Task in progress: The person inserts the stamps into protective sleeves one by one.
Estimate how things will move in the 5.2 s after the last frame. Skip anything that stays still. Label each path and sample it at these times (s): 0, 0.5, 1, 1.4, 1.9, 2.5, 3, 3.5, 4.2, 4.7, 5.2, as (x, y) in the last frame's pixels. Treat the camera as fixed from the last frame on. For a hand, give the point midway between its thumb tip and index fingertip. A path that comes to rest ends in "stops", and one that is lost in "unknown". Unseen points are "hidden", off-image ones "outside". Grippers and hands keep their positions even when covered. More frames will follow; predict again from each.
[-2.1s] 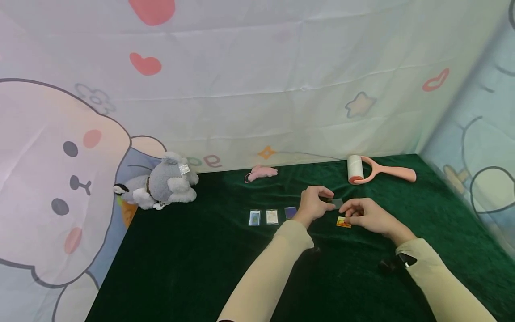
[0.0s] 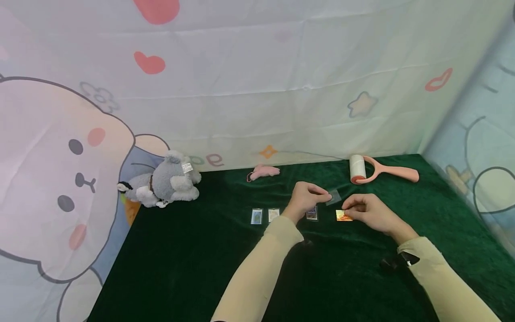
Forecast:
yellow and orange stamp: (344, 216) (343, 214) (341, 212) (339, 207) (335, 205) (335, 205) (332, 203) (329, 198) stops
clear plastic sleeve: (332, 197) (326, 201) (320, 201) (315, 200) stops
left hand: (324, 194) (318, 194) (314, 193) (311, 194) (310, 197) stops
right hand: (336, 207) (336, 206) (335, 204) (332, 199) (330, 197) stops

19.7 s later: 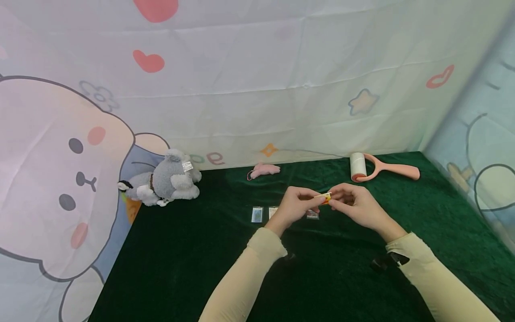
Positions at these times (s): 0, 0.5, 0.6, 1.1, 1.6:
clear plastic sleeve: (323, 199) (327, 201) (327, 201) (327, 204) (328, 209)

